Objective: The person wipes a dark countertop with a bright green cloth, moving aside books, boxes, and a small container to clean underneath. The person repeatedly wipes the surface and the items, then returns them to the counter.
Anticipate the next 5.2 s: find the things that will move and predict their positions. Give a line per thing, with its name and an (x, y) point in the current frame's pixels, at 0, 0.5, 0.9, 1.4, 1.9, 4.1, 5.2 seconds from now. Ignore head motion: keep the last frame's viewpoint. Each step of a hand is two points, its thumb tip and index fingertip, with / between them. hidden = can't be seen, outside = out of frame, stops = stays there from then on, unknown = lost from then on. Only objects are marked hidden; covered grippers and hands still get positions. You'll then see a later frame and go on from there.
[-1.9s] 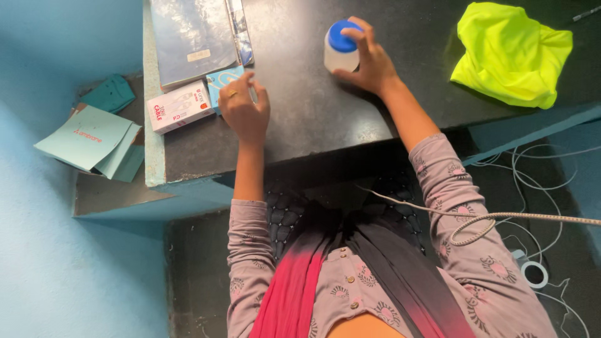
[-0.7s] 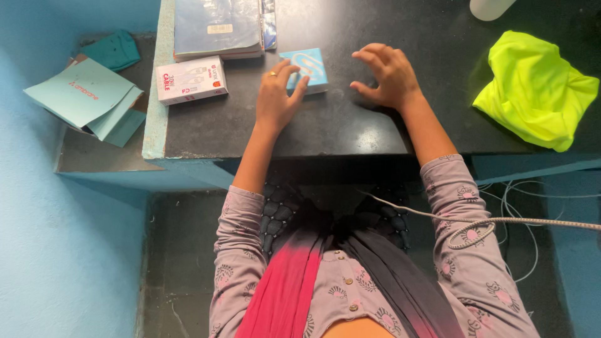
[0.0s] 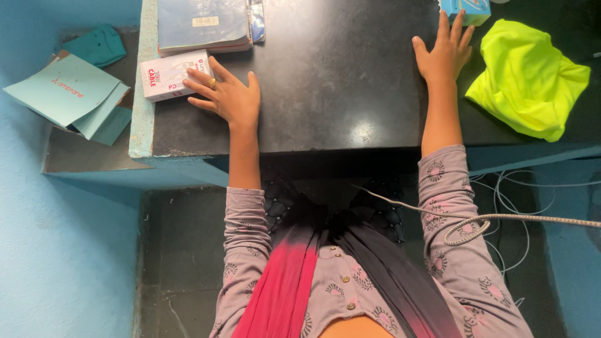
small blue box: (466, 9) (469, 21) stops
white cable box: (176, 75) (303, 65) (388, 17) (443, 23) (437, 38) (444, 45) (444, 45)
bright green cloth: (528, 80) (528, 80) (528, 80) (528, 80) (528, 80) (337, 86) (355, 85)
gray-blue notebook: (204, 22) (204, 22) (204, 22) (204, 22) hidden (305, 119) (314, 114)
left hand: (250, 76)/(208, 61) (323, 107)/(323, 98) (288, 66)/(275, 50) (281, 65)/(247, 40) (281, 62)/(250, 43) (327, 141)/(279, 92) unknown
right hand: (414, 40)/(443, 11) (350, 83)/(357, 39) (372, 53)/(379, 29) (400, 48)/(410, 23) (440, 41)/(469, 11) (320, 70)/(341, 53) (344, 111)/(337, 91)

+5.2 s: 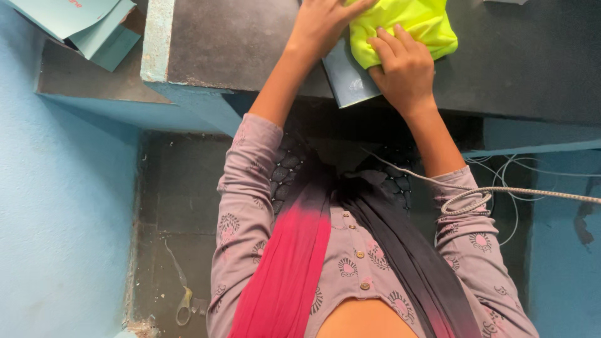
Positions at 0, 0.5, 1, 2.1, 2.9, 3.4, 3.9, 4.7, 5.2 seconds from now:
bright green cloth: (402, 26) (384, 30) (365, 34) outside (522, 73) (532, 74) (518, 78) (448, 49) (387, 55)
gray-blue notebook: (355, 61) (355, 61) (355, 61) (367, 27) (419, 3) outside outside stops
workbook with horse cover: hidden hidden outside outside outside outside outside (361, 40) (374, 8)

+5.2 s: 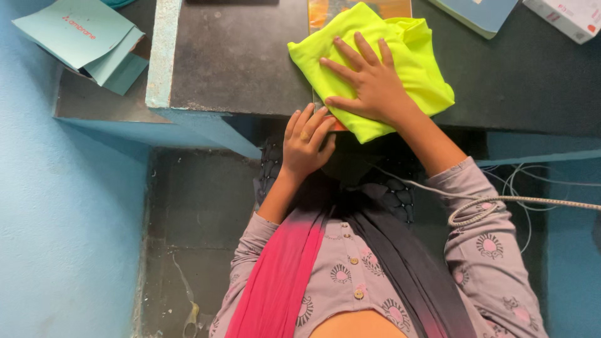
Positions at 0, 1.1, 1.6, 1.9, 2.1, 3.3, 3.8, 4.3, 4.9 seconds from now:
bright green cloth: (373, 72) (466, 62) (542, 89) (535, 93) (536, 96) (397, 65) (402, 38) (306, 55) outside
workbook with horse cover: (357, 28) (353, 48) (358, 14) outside outside stops
orange notebook: hidden outside outside outside outside (272, 24) (286, 30) outside (292, 38)
blue practical journal book: outside outside outside outside outside (327, 18) (239, 38) (238, 6) (238, 6)
left hand: (328, 136)/(328, 123) (340, 131)/(327, 106) (301, 71)/(314, 44) outside unknown
right hand: (326, 103)/(322, 58) (420, 77)/(430, 39) (497, 73)/(531, 49) (491, 77)/(525, 56) (494, 78)/(524, 57) (361, 66)/(358, 40) (421, 19)/outside (283, 81)/(278, 26) outside

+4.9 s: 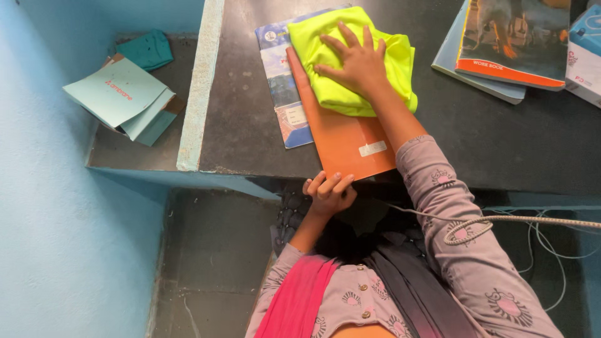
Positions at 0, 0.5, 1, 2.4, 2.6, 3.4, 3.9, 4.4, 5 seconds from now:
bright green cloth: (353, 62) (401, 77) (484, 153) (490, 158) (491, 157) (447, 143) (367, 158) (390, 107) (485, 135)
orange notebook: (343, 117) (347, 107) (346, 104) hidden hidden hidden (529, 61) stops
blue practical journal book: (285, 84) (285, 84) (285, 84) (285, 84) (306, 82) (369, 136) (371, 101) (355, 142) (360, 133)
left hand: (347, 183)/(351, 177) (344, 178)/(346, 174) (341, 183)/(336, 156) unknown
right hand: (315, 72)/(324, 36) (370, 85)/(381, 48) (451, 166)/(459, 127) (459, 164)/(477, 132) (458, 163)/(477, 131) (457, 127)/(460, 110) (319, 193)/(314, 154) (336, 124)/(339, 92) (424, 139)/(435, 111)

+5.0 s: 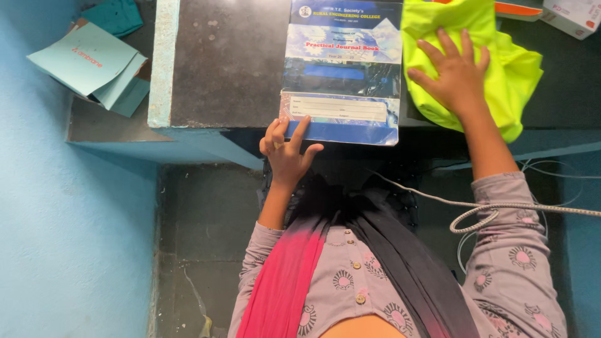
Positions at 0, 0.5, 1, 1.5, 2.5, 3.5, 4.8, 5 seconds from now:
bright green cloth: (470, 64) (476, 72) (466, 78) (301, 78) outside outside outside outside
blue practical journal book: (342, 71) (326, 56) (206, 25) outside outside (136, 2) (122, 14) (121, 8)
left hand: (323, 147)/(306, 120) (372, 145)/(368, 102) (262, 50)/(234, 23) outside outside outside (172, 5)/outside (170, 3)/outside
right hand: (408, 75)/(420, 44) (419, 78)/(433, 50) (401, 89)/(415, 54) (271, 135)/(248, 98) outside (273, 3)/outside (213, 7)/outside outside

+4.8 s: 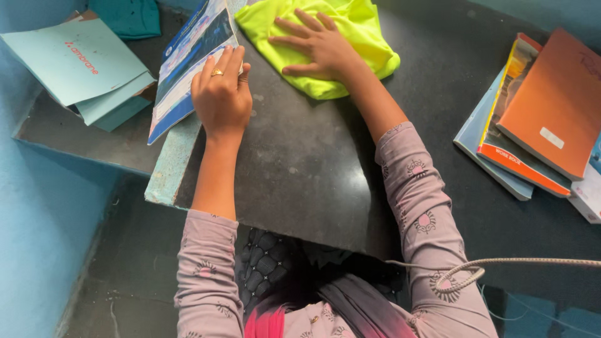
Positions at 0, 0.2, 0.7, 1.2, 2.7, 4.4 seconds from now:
bright green cloth: (321, 43) (374, 27) (445, 75) (431, 153) (429, 176) (440, 196)
orange notebook: (559, 103) (559, 103) (559, 103) (559, 103) (559, 103) (339, 135)
blue practical journal book: (193, 68) (194, 64) (193, 66) (247, 67) (274, 82) (213, 127)
left hand: (246, 67)/(240, 51) (245, 67)/(240, 51) (262, 64)/(260, 47) (304, 100)/(313, 86) (352, 104)/(348, 87) (293, 139)/(303, 108)
right hand: (284, 74)/(273, 39) (324, 34)/(327, 1) (395, 64)/(410, 34) (373, 157)/(384, 121) (370, 179)/(385, 144) (396, 183)/(393, 155)

